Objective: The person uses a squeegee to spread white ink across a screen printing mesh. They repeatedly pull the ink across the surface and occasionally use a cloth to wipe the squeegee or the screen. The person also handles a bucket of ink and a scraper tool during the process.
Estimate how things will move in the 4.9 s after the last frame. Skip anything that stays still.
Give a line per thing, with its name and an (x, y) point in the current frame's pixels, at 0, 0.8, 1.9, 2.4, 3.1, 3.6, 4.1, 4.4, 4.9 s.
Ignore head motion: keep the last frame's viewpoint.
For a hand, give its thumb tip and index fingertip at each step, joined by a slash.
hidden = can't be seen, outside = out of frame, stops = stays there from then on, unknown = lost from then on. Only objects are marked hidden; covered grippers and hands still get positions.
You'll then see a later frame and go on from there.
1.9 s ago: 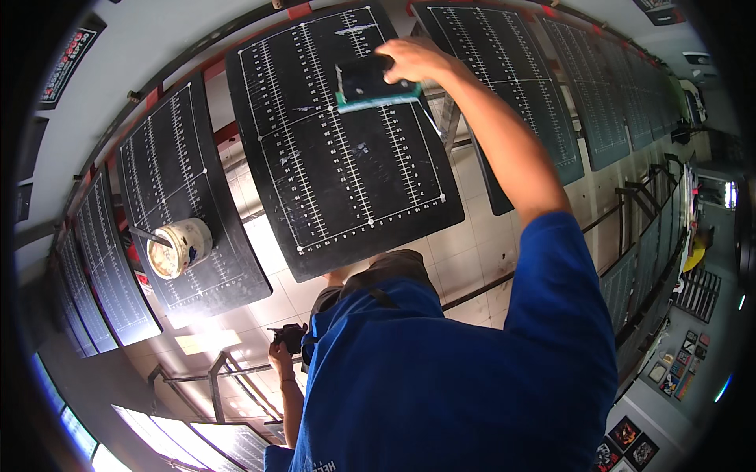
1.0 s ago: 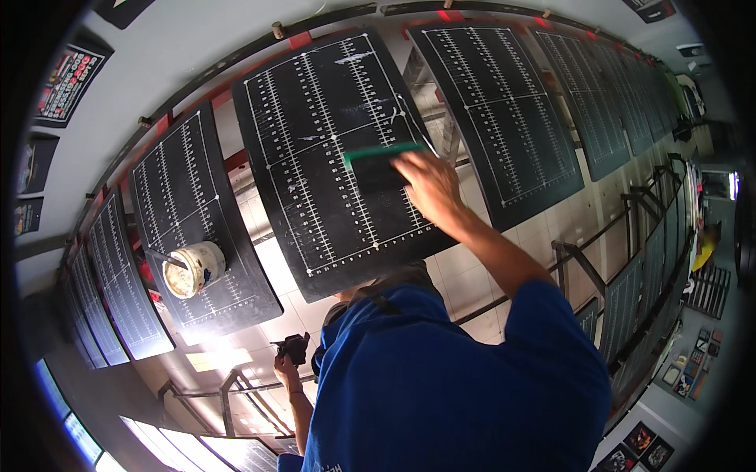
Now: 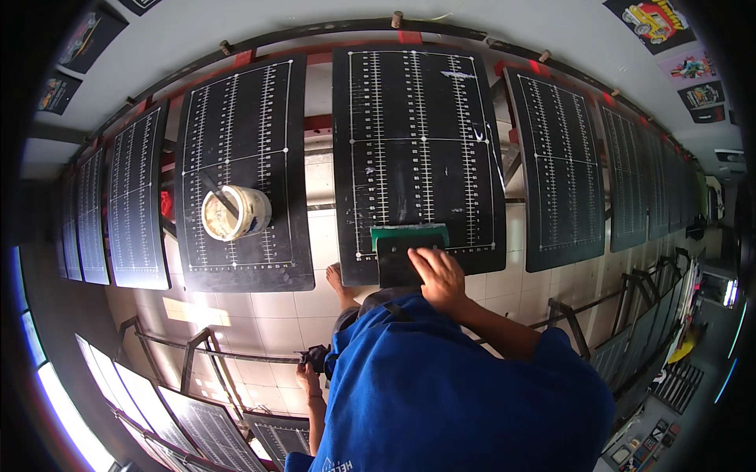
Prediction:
black squeegee with green blade: (408, 249) (380, 230) (386, 220) (362, 224) (355, 78) (417, 62) (479, 142) (485, 229) (421, 208)
dark grey cloth rag: (314, 358) (288, 339) (288, 342) (279, 324) (288, 307) (294, 338) (286, 310) (280, 297) (278, 306)
left hand: (308, 361)/(309, 363) (282, 337)/(283, 340) (280, 344)/(284, 348) (271, 327)/(271, 327) (281, 305)/(280, 305) (287, 340)/(289, 343) (279, 311)/(278, 312) (274, 296)/(273, 296) (270, 306)/(272, 307)
right hand: (425, 267)/(412, 243) (400, 260)/(385, 231) (406, 254)/(392, 227) (384, 249)/(365, 223) (378, 90)/(374, 85) (446, 60)/(433, 55) (502, 166)/(500, 140) (500, 252)/(504, 233) (433, 227)/(434, 223)

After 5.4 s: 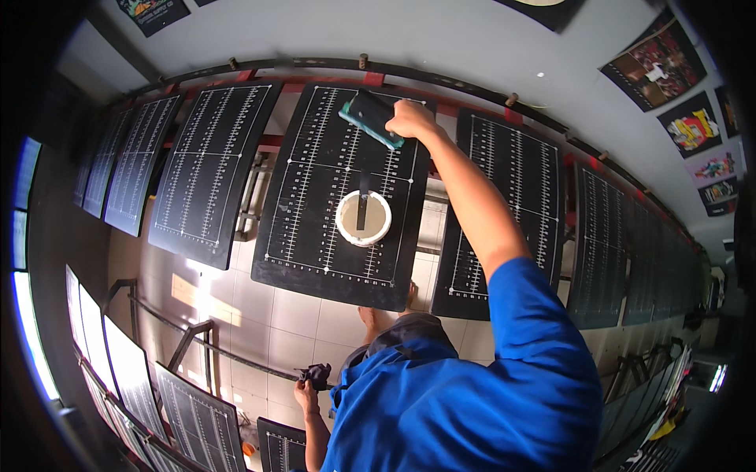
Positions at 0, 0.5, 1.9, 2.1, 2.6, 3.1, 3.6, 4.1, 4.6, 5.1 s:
black squeegee with green blade: (371, 118) (395, 121) (472, 263) (483, 205) (370, 104) (402, 123) (529, 177) (549, 283) (525, 230) (465, 320)
dark grey cloth rag: (315, 375) (332, 388) (312, 325) (306, 346) (328, 377) (329, 378) (313, 337) (311, 292) (355, 331) (402, 364)
left hand: (307, 379)/(309, 382) (325, 393)/(327, 395) (303, 322)/(305, 325) (297, 345)/(299, 347) (320, 381)/(321, 383) (320, 381)/(323, 385) (304, 333)/(305, 337) (304, 281)/(304, 281) (344, 332)/(345, 333) (395, 373)/(397, 378)
right hand: (395, 128)/(398, 122) (404, 131)/(404, 123) (478, 280)/(478, 275) (493, 219)/(493, 213) (385, 113)/(387, 105) (422, 134)/(416, 121) (521, 197)/(522, 188) (539, 294)/(545, 286) (537, 253)/(537, 238) (478, 324)/(469, 316)

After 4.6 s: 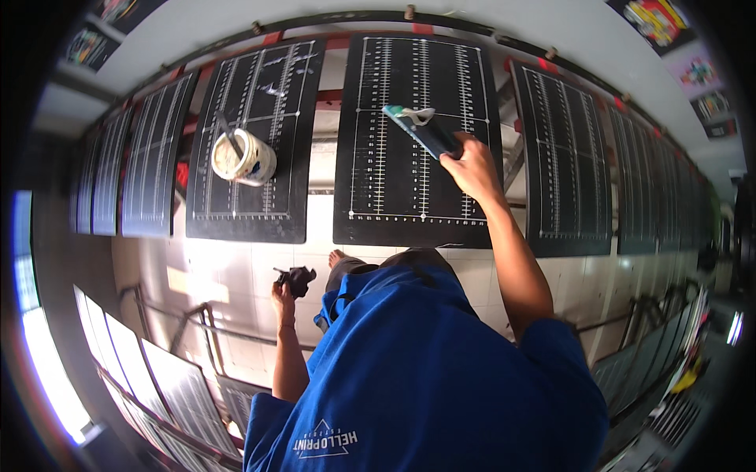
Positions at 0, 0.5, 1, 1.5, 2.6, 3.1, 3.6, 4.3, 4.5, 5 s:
black squeegee with green blade: (424, 132) (372, 248) (460, 158) (444, 222) (479, 220) (505, 112) (512, 166) (542, 200) (565, 171) (584, 204)
dark grey cloth rag: (298, 280) (342, 309) (343, 261) (342, 248) (399, 253) (450, 257) (446, 259) (465, 258) (496, 255) (496, 188)
left hand: (287, 281)/(289, 283) (334, 319)/(338, 324) (336, 268)/(333, 269) (344, 247)/(338, 246) (403, 252)/(395, 247) (453, 256)/(444, 251) (446, 256)/(436, 251) (466, 256)/(460, 252) (497, 261)/(492, 255) (493, 183)/(496, 177)
right hand: (445, 156)/(446, 141) (390, 252)/(377, 243) (496, 165)/(481, 150) (466, 230)/(454, 216) (494, 227)/(482, 217) (515, 135)/(516, 132) (517, 191)/(518, 189) (549, 222)/(543, 213) (570, 196)/(567, 185) (586, 226)/(586, 211)

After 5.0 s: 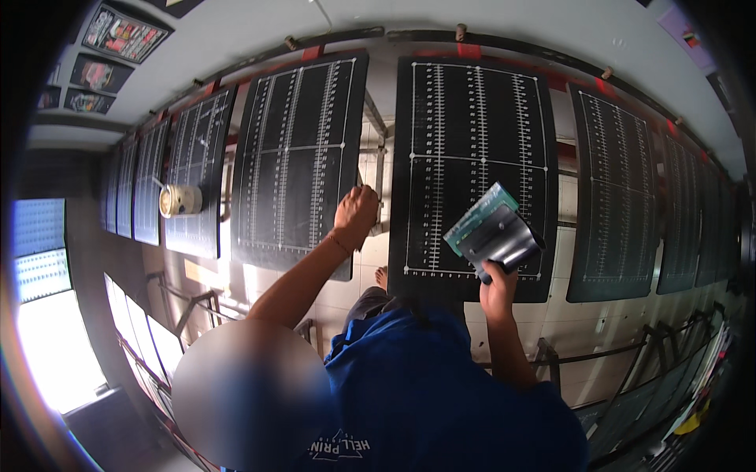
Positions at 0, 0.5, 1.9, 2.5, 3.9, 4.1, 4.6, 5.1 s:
black squeegee with green blade: (491, 232) (522, 258) (369, 233) (225, 234) (188, 190) (184, 206) (184, 232) (184, 231)
dark grey cloth rag: (373, 212) (381, 99) (257, 164) (199, 274) (143, 218) stops
long flat ink scraper: (159, 184) (159, 184) (159, 184) (159, 184) (159, 184) (159, 184) (159, 184) (190, 183)
left hand: (369, 207)/(373, 201) (381, 81)/(381, 82) (246, 175)/(247, 173) (192, 269)/(195, 270) (143, 231)/(143, 228) (147, 228)/(148, 225) (159, 223)/(161, 218) (199, 219)/(196, 193)
right hand: (485, 264)/(497, 243) (505, 280)/(522, 267) (334, 261)/(359, 238) (204, 258)/(210, 246) (180, 209)/(174, 194) (176, 231)/(166, 214) (178, 247)/(177, 234) (179, 169)/(185, 166)

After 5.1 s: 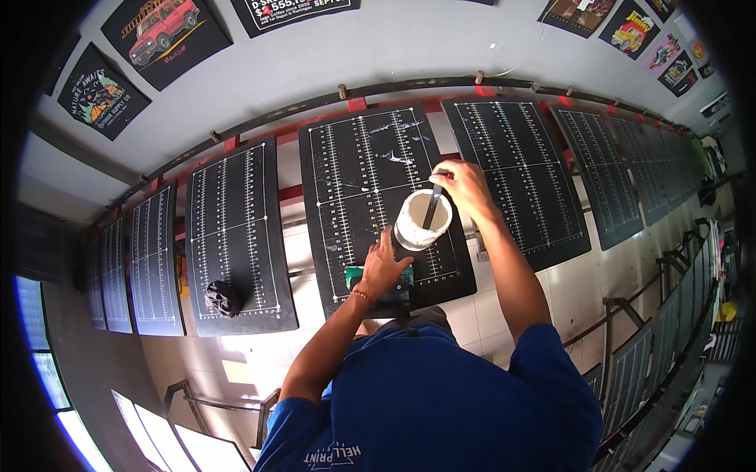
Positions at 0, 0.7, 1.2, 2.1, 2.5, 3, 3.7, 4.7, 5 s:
white ink bucket: (422, 221) (434, 216) (440, 210) (253, 220) (245, 225) (259, 244) (262, 266) (246, 271) (249, 278)
long flat ink scraper: (433, 202) (460, 209) (478, 210) (379, 161) (391, 192) (395, 213) (330, 250) (424, 247) (403, 209)
left hand: (409, 261)/(390, 228) (428, 245)/(399, 204) (433, 239)/(408, 200) (276, 248)/(249, 230) (265, 248)/(248, 229) (281, 273)/(255, 243) (283, 288)/(253, 254) (277, 296)/(239, 283) (284, 298)/(242, 284)
right hand: (432, 178)/(437, 175) (472, 201)/(474, 199) (484, 201)/(485, 202) (398, 176)/(399, 170) (420, 236)/(415, 230) (430, 254)/(432, 244) (327, 247)/(329, 248) (457, 283)/(451, 272) (437, 213)/(429, 205)

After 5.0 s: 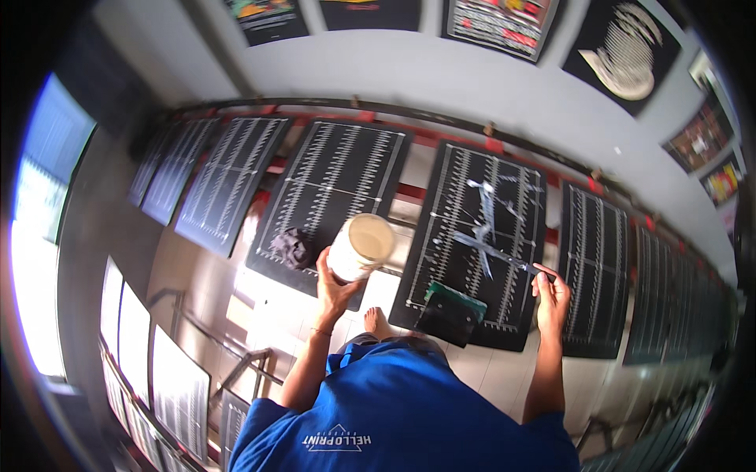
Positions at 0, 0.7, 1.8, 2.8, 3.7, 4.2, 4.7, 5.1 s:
black squeegee with green blade: (450, 314) (450, 314) (450, 314) (450, 314) (509, 193) (492, 286) (486, 216) (465, 261)
white ink bucket: (360, 248) (261, 233) (192, 201) (200, 201) stops
long flat ink scraper: (506, 256) (356, 217) (203, 190) hidden hidden hidden hidden hidden
left hand: (365, 279)/(330, 247) (298, 261)/(266, 232) (221, 223)/(203, 221) (303, 249)/(292, 237) (299, 273)/(286, 264) (304, 273)/(288, 261) (304, 270)/(287, 258) (303, 271)/(281, 261)
right hand: (540, 274)/(535, 264) (315, 210)/(317, 209) (364, 298)/(374, 293) (445, 336)/(489, 326) (516, 206)/(524, 197) (492, 311)/(499, 287) (491, 238)/(495, 219) (476, 277)/(475, 255)

